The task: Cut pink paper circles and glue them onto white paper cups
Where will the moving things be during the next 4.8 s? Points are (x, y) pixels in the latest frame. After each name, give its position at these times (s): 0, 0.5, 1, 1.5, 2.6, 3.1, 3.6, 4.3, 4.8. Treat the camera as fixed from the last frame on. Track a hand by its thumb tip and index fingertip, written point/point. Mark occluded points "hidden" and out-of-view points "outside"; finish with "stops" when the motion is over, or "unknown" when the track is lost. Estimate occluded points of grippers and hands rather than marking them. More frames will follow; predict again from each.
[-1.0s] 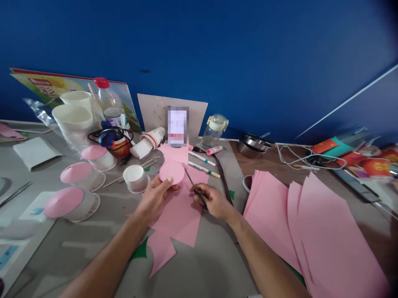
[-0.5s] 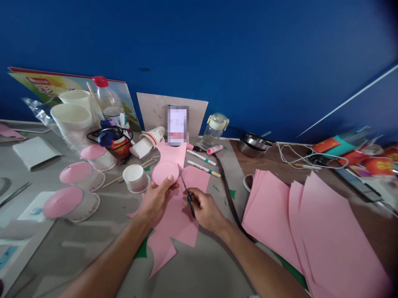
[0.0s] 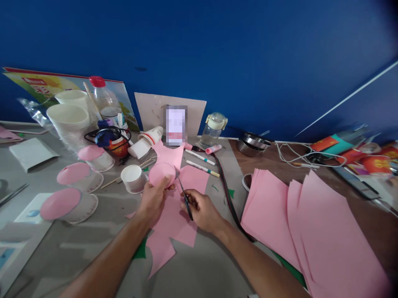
pink paper circle: (162, 174) (164, 176) (168, 179) stops
jagged pink paper offcut: (169, 155) (173, 156) (178, 160) (178, 160) (179, 159) (179, 160) (179, 161) (181, 164) (184, 165)
left hand: (172, 174)/(171, 178) (174, 177)/(172, 185) (178, 180)/(176, 189) (178, 181)/(177, 188) (178, 181)/(176, 190) (177, 180)/(173, 190) (176, 180)/(170, 188) (175, 183)/(167, 191) (176, 184)/(168, 193)

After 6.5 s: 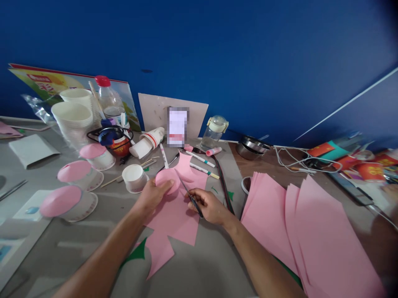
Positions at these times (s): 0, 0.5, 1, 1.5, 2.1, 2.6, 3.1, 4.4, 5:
pink paper circle: (167, 180) (168, 180) (167, 181) (167, 182) (168, 184) (168, 185) (168, 186) (185, 193) (172, 177)
black-handled scissors: (190, 195) (190, 195) (190, 196) (191, 197) (192, 197) (192, 197) (194, 198) (204, 183) (198, 183)
left hand: (175, 181)/(173, 187) (174, 182)/(172, 188) (175, 182)/(171, 189) (175, 183)/(169, 189) (175, 186)/(170, 191) (174, 188)/(171, 189) (174, 188)/(171, 188) (187, 190)/(185, 194) (170, 177)/(165, 182)
right hand: (185, 205)/(185, 199) (185, 206)/(185, 199) (186, 206)/(185, 200) (187, 207)/(187, 202) (188, 208)/(186, 202) (189, 210)/(187, 202) (190, 208)/(189, 203) (191, 194)/(195, 183) (198, 192)/(199, 177)

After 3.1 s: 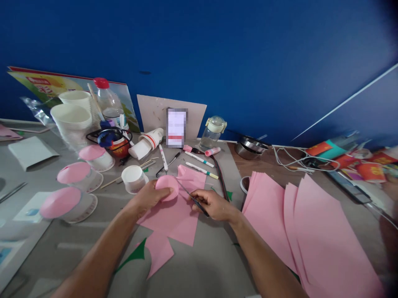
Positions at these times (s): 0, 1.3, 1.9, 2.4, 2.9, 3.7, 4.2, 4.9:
pink paper circle: (167, 187) (187, 193) (174, 177) (178, 179) (185, 185) (188, 201) stops
black-handled scissors: (193, 198) (209, 182) (203, 182) (202, 187) (196, 178) stops
white marker with yellow cap: (202, 171) (202, 171) (202, 171) (202, 171) (200, 169) (208, 162) (172, 186) (169, 186)
left hand: (173, 188)/(170, 189) (186, 191)/(184, 195) (169, 177)/(164, 182) (173, 178)/(169, 182) (178, 186)/(172, 194) (180, 193)/(185, 188) (175, 183)/(179, 186) (174, 185)/(177, 184)
right hand: (190, 208)/(188, 203) (190, 195)/(194, 183) (198, 193)/(198, 178) (192, 198)/(191, 184) (214, 177)/(211, 168) (216, 176)/(212, 174) (186, 201)/(185, 197) (187, 199)/(192, 205)

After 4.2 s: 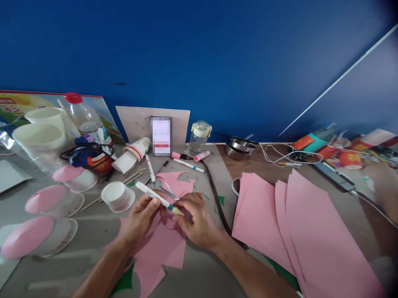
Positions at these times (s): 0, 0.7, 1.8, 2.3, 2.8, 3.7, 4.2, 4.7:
white marker with yellow cap: (160, 199) (157, 199) (147, 192) (146, 190) (150, 190) (157, 194) stops
left hand: (160, 198)/(165, 199) (159, 200)/(163, 198) (149, 191)/(154, 190) (148, 191)/(152, 189) (152, 191)/(154, 186) (158, 194)/(160, 188) (161, 195)/(163, 192) (161, 194)/(162, 192)
right hand: (174, 214)/(173, 211) (176, 212)/(182, 217) (183, 202)/(181, 206) (188, 198)/(182, 195) (183, 202)/(177, 200) (180, 202)/(175, 201) (180, 203)/(175, 204) (181, 204)/(176, 204)

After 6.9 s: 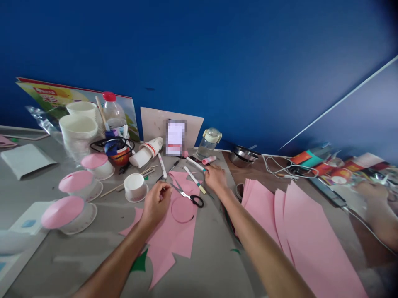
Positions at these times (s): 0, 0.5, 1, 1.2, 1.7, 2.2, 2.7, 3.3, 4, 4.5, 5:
pink paper circle: (182, 209) (182, 209) (182, 209) (182, 209) (182, 209) (182, 209) (182, 209) (184, 210) (177, 197) (177, 189) (175, 186)
black-handled scissors: (189, 197) (189, 197) (189, 197) (189, 197) (189, 197) (189, 197) (189, 197) (188, 196) (192, 202) (195, 201) (219, 196)
white marker with teal band: (197, 166) (174, 185) (174, 188) (186, 176) (199, 172) stops
left hand: (170, 189)/(170, 191) (174, 186)/(176, 188) (173, 187)/(175, 191) (177, 188)/(178, 190) (176, 192)/(179, 196) (168, 191)/(174, 193) (166, 188)/(170, 190) (181, 208)/(180, 200) (172, 187)/(169, 192) (176, 188)/(172, 182) (174, 185)/(170, 184)
right hand: (207, 171)/(204, 171) (184, 195)/(186, 207) (183, 202)/(186, 212) (194, 189)/(192, 195) (204, 182)/(203, 184) (205, 183)/(206, 179) (184, 181)/(182, 184) (195, 200)/(192, 198) (188, 205)/(193, 199) (196, 208)/(196, 204) (227, 208)/(207, 201)

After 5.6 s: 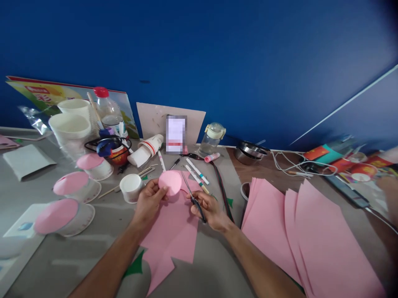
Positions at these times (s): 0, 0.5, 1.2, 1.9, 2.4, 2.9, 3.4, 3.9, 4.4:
black-handled scissors: (193, 199) (189, 205) stops
right hand: (187, 210)/(186, 201) (185, 219)/(186, 211) (184, 219)/(186, 214) (183, 219)/(186, 214) (182, 220)/(185, 214) (182, 219)/(185, 214) (183, 220)/(184, 214) (184, 219)/(184, 213) (186, 218)/(185, 213)

